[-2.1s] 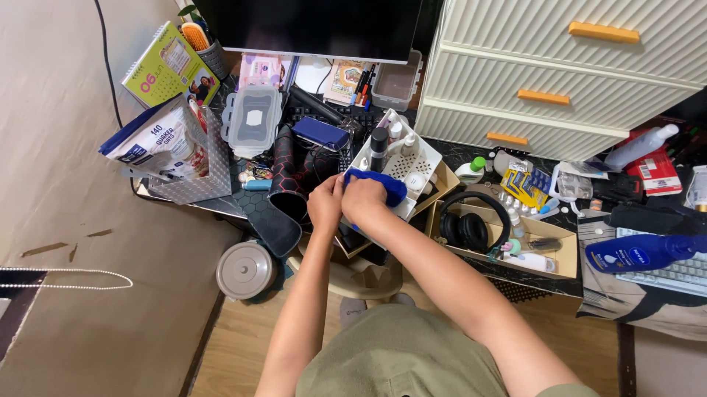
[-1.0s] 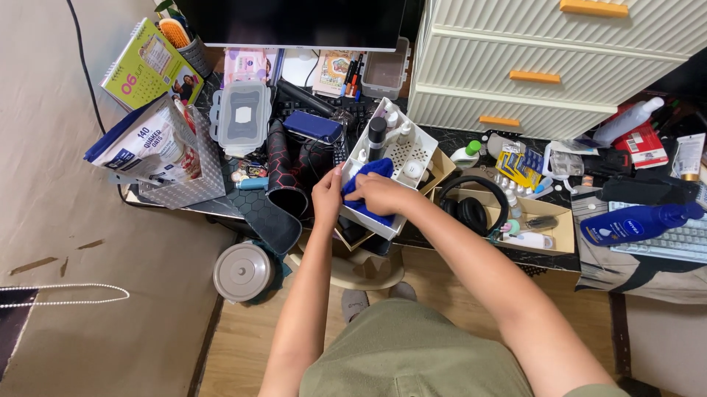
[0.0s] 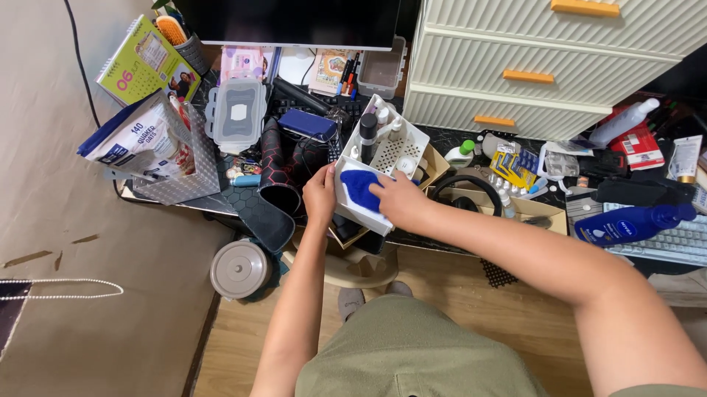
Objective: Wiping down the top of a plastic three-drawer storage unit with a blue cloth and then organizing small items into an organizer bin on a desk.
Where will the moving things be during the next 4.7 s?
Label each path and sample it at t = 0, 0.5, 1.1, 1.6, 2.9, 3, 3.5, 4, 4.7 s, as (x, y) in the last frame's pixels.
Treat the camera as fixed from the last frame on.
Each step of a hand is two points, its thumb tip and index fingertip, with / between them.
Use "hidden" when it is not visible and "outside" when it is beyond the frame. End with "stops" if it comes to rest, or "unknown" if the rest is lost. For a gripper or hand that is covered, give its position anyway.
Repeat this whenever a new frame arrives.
blue cloth: (361, 187) (352, 175) (352, 167) (356, 186) (357, 183) (363, 188) (366, 198) (372, 223) (363, 165)
white plastic organizer bin: (379, 165) (381, 163) (387, 163) (383, 162) (384, 155) (384, 154) (386, 157) (383, 153) (383, 149)
left hand: (330, 165)/(333, 162) (332, 167)/(334, 163) (330, 169)/(338, 165) (335, 161)/(338, 156) (335, 162)/(341, 156) (342, 167)/(343, 154) (344, 174)/(349, 160) (338, 178)/(347, 160) (344, 146)/(338, 135)
right hand: (386, 214)/(389, 215) (367, 195)/(357, 191) (367, 185)/(360, 183) (378, 205)/(364, 207) (371, 200)/(353, 197) (394, 209)/(379, 206) (352, 224)/(349, 211) (380, 243)/(375, 230) (363, 192)/(354, 179)

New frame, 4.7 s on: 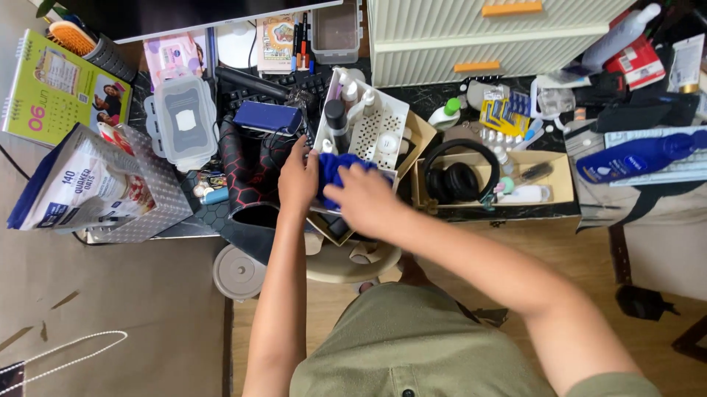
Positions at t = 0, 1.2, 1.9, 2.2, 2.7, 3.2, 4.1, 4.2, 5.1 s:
blue cloth: (340, 174) (332, 180) (360, 186) (347, 188) (324, 188) (359, 201) (307, 129) (304, 133) (307, 155)
white plastic organizer bin: (359, 143) (354, 137) (355, 147) (355, 147) (356, 149) (360, 153) (355, 162) (354, 165) (359, 171)
left hand: (313, 150)/(304, 136) (310, 151)/(310, 148) (308, 149)/(311, 143) (309, 153)/(310, 142) (291, 147)/(311, 147) (318, 153)/(312, 154) (330, 127)/(324, 109) (328, 133)/(322, 118) (315, 167)/(278, 159)
right hand: (347, 205)/(333, 192) (330, 207)/(321, 191) (355, 205)/(366, 189) (351, 206)/(352, 187) (334, 209)/(323, 203) (375, 208)/(358, 213) (312, 134)/(308, 116) (308, 126)/(312, 113) (320, 151)/(309, 151)

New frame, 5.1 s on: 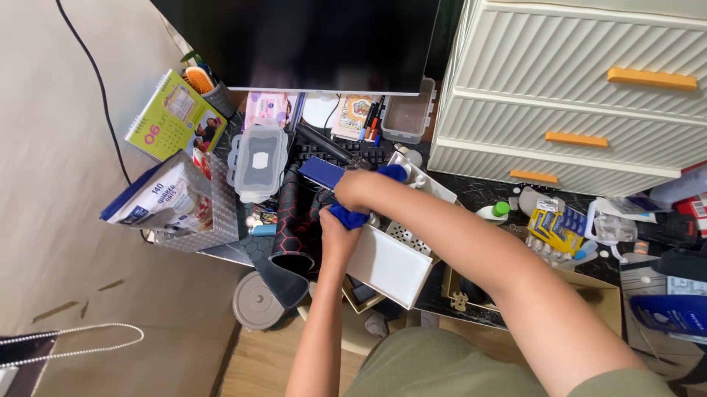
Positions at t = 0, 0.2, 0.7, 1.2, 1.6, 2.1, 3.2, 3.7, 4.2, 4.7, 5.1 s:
blue cloth: (356, 210) (353, 208) (345, 208) (350, 206) (351, 204) (352, 187) (414, 147) (441, 170) (439, 194) (451, 192) (451, 201)
left hand: (359, 221)/(330, 206) (353, 224)/(329, 206) (350, 222)/(328, 208) (349, 220)/(327, 204) (352, 222)/(331, 205) (349, 222)/(348, 208) (357, 222)/(350, 204) (412, 194)/(410, 176) (400, 186)/(392, 181) (408, 183)/(409, 181) (441, 186)/(443, 171)
right hand: (368, 209)/(358, 207) (349, 196)/(346, 193) (359, 198)/(352, 197) (347, 200)/(342, 198) (364, 206)/(349, 196) (368, 187)/(353, 183) (422, 145)/(425, 130) (445, 161)/(450, 148) (446, 180)/(450, 174) (472, 178)/(463, 171) (451, 206)/(442, 183)

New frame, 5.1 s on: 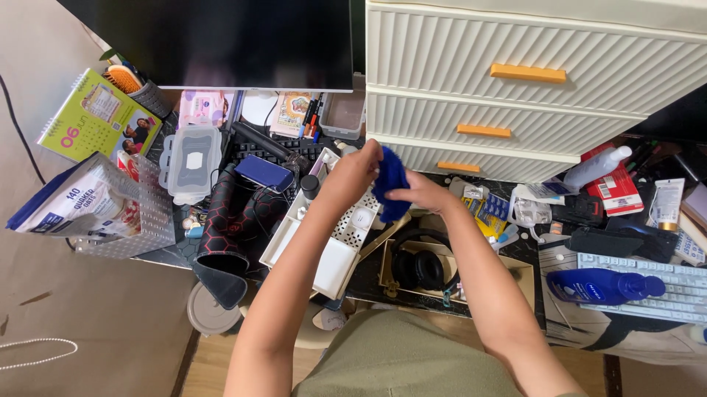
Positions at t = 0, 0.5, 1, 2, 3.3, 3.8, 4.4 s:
blue cloth: (391, 185) (393, 183) (401, 193) (381, 191) (364, 193) (370, 183) (329, 166)
small white spray bottle: hidden (372, 184) (376, 192) (362, 196) hidden (351, 190) (351, 190)
left hand: (374, 172)/(373, 156) (377, 202)/(368, 174) (380, 200)/(368, 192) (356, 196)/(361, 203) (337, 205)/(337, 193) (342, 221)/(343, 212) (352, 224)/(354, 216)
right hand: (390, 190)/(383, 169) (393, 160)/(387, 160) (387, 164)/(397, 176) (377, 176)/(373, 175) (355, 186)/(363, 171) (356, 167)/(369, 148) (332, 180)/(326, 156)

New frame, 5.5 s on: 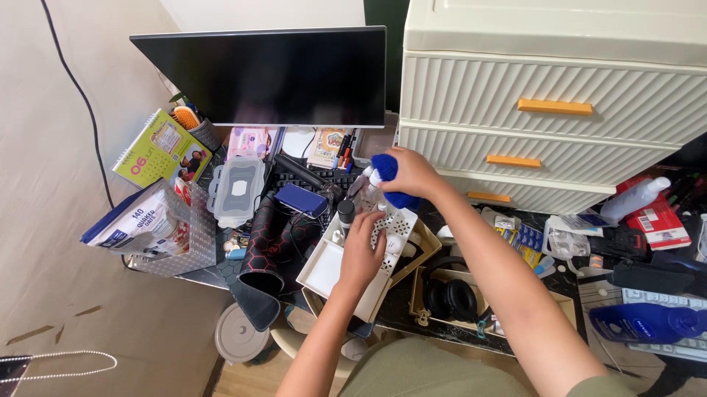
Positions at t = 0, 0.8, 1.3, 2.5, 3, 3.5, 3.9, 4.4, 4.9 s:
blue cloth: (391, 181) (421, 208) (428, 215) (427, 213) (426, 213) (429, 215) (424, 216) (426, 209) (409, 217)
white plastic organizer bin: (356, 251) (369, 258) (369, 258) (369, 258) (369, 258) (369, 258) (369, 258) (369, 258) (358, 256)
pinkish bottle with white cap: (372, 183) (402, 201) (415, 219) (385, 171) hidden hidden hidden hidden (366, 202)
left hand: (384, 231)/(383, 214) (406, 220)/(394, 196) (410, 232)/(411, 206) (388, 189)/(383, 153) (368, 184)/(367, 173) (360, 184)/(358, 181) (363, 186)/(362, 184) (383, 208)/(392, 202) (371, 232)/(380, 226)
right hand: (381, 188)/(387, 158) (427, 188)/(416, 171) (423, 176)/(419, 191) (426, 178)/(420, 186) (424, 180)/(418, 189) (424, 183)/(421, 195) (420, 182)/(416, 192) (426, 179)/(418, 185) (403, 202)/(404, 191)

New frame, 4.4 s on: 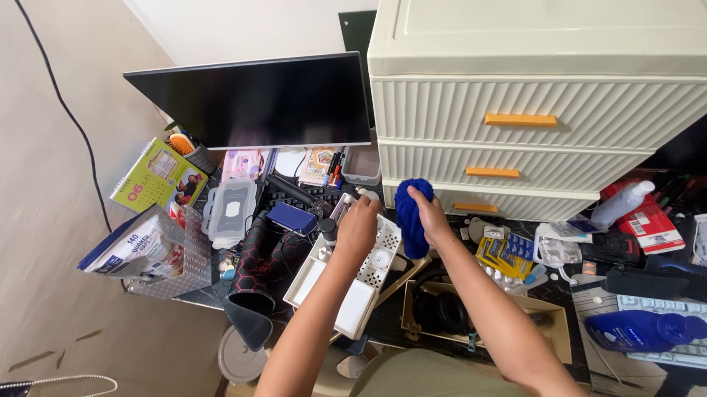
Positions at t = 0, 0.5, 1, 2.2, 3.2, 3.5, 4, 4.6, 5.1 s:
blue cloth: (413, 216) (397, 225) (383, 244) (394, 245) (396, 226) (390, 229) (395, 228) (401, 227) hidden
white plastic organizer bin: (345, 268) (343, 265) (346, 264) (340, 259) stops
left hand: (369, 217)/(378, 210) (360, 241)/(369, 234) (362, 246)/(367, 243) (365, 246)/(368, 242) (365, 247)/(370, 243) (365, 245)/(369, 242) (366, 244)/(365, 229) stops
right hand: (412, 187)/(405, 193) (390, 210)/(393, 200) (386, 270)/(373, 251) (386, 245)/(393, 236) (391, 244)/(394, 240) (392, 243)/(390, 239) (396, 245)/(399, 239) (395, 245)/(396, 242) (393, 239)/(393, 235)

